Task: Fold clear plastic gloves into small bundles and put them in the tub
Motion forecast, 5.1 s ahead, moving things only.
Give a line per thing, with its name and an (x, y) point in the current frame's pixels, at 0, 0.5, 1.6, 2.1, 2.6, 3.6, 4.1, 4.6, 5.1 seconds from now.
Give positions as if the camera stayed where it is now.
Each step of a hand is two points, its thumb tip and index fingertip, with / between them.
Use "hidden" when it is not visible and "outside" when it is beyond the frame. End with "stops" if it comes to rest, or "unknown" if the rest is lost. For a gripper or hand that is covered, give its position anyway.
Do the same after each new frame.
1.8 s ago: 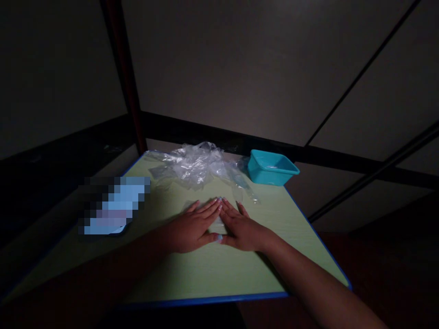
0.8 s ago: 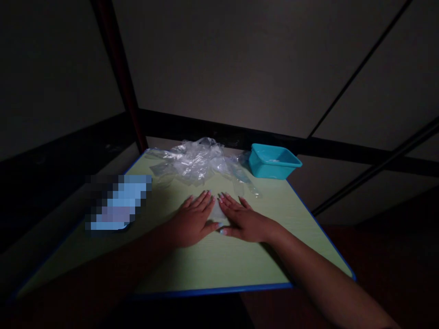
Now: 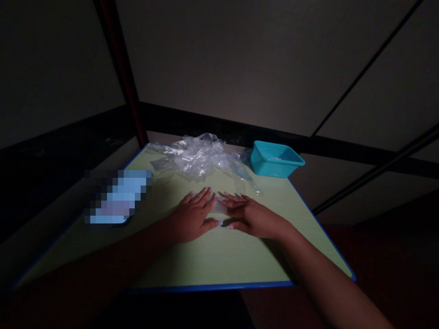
clear plastic glove: (219, 206) (221, 194) (223, 207) (224, 209) (225, 206) (222, 206) (222, 208) (218, 207) (216, 205)
left hand: (217, 222)/(216, 198) (211, 197)/(211, 203) (216, 221)/(223, 213) (217, 222)/(223, 213) (217, 223)/(222, 215) (216, 224)/(223, 214) (217, 227)/(224, 217) (215, 216)/(213, 218) (213, 192)/(209, 192)
right hand: (229, 229)/(221, 221) (237, 197)/(230, 195) (233, 198)/(235, 200) (233, 203)/(232, 197) (231, 201)/(230, 197) (225, 205)/(220, 190) (225, 207)/(216, 191) (225, 212)/(215, 192) (221, 217)/(214, 192)

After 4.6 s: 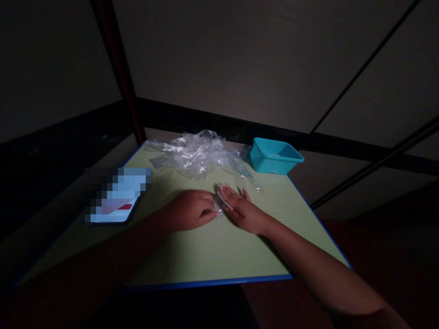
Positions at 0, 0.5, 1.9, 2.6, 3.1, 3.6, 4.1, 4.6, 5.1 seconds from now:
left hand: (217, 213)/(214, 215) (215, 189)/(210, 189) (209, 198)/(211, 196) (207, 200)/(212, 198) (219, 204)/(227, 192) (221, 217)/(222, 196) (220, 218)/(227, 200) (211, 201)/(217, 188) (208, 197)/(216, 182)
right hand: (227, 209)/(216, 189) (223, 214)/(215, 189) (224, 243)/(215, 203) (225, 247)/(211, 209) (226, 257)/(211, 213) (225, 256)/(211, 215) (226, 257)/(211, 218) (225, 257)/(210, 216) (223, 255)/(211, 203)

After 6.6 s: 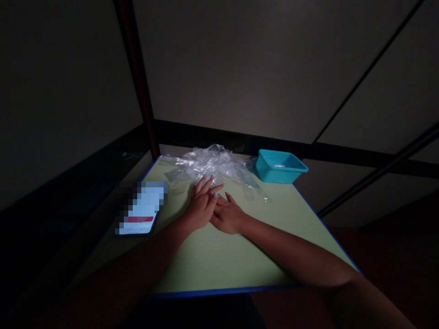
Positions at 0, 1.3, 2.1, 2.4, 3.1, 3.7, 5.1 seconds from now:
clear plastic glove: hidden hidden hidden hidden (225, 219) (228, 220) (226, 209)
left hand: (216, 192)/(222, 186) (238, 234)/(244, 208) (240, 238)/(244, 209) (232, 225)/(237, 203) (217, 197)/(217, 194) (223, 208)/(224, 207) (223, 203)/(221, 208)
right hand: (207, 217)/(202, 199) (225, 199)/(214, 185) unknown

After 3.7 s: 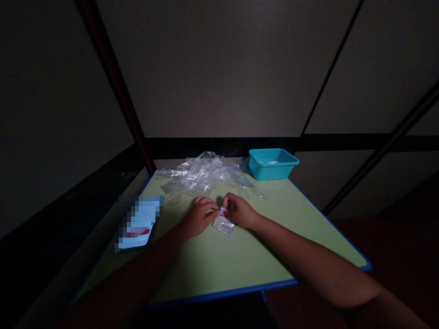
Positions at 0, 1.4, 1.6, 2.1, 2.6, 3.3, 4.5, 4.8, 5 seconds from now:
clear plastic glove: (224, 223) (220, 212) (218, 211) (218, 203) (218, 208) (218, 203) (222, 217) stops
left hand: (218, 212)/(219, 211) (217, 207)/(216, 212) (213, 203)/(213, 210) (215, 203)/(214, 206) (215, 206)/(210, 211) (215, 199)/(213, 203) (221, 205)/(222, 216) stops
right hand: (223, 214)/(226, 209) (222, 201)/(225, 204) (223, 200)/(226, 204) (224, 196)/(227, 198) (221, 204)/(216, 196) (223, 198)/(225, 200) (223, 200)/(228, 211) stops

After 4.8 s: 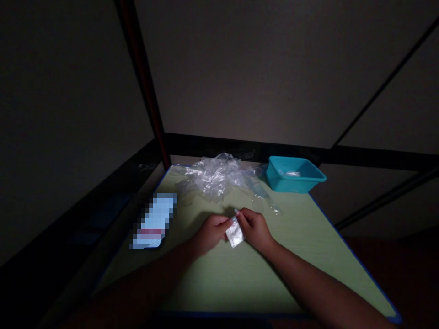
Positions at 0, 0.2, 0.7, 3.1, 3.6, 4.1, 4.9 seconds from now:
clear plastic glove: (235, 232) (233, 229) (233, 223) hidden hidden hidden hidden
left hand: (238, 220)/(235, 230) (236, 220)/(233, 228) (235, 225)/(233, 224) (234, 217)/(237, 228) (237, 220)/(239, 230) (234, 218)/(223, 224) (229, 206)/(216, 218)

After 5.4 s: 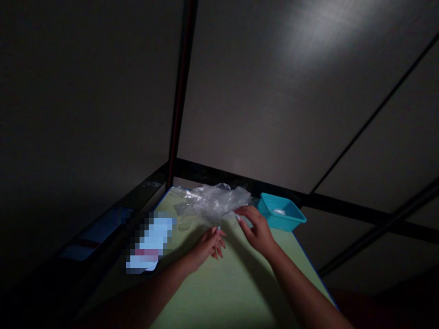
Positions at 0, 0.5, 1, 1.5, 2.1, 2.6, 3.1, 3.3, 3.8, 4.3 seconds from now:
clear plastic glove: (226, 207) (224, 259) (218, 268) (212, 267) (214, 272) (216, 276) (218, 262) (220, 254) (224, 259) (216, 271)
left hand: (220, 228)/(223, 237) (223, 231)/(221, 238) (235, 281)/(236, 265) (224, 239)/(219, 253) (208, 230)/(203, 211) (223, 247)/(223, 240) (220, 237)/(213, 245) (217, 233)/(210, 242) (220, 241)/(223, 228) (220, 243)/(227, 236)
right hand: (238, 219)/(232, 215) (235, 247)/(236, 252) (232, 250)/(237, 257) (243, 236)/(240, 242) (234, 244)/(236, 255) (237, 240)/(234, 248) (237, 239)/(242, 230) (240, 234)/(241, 238) (237, 241)/(239, 247) (229, 257)/(229, 260)

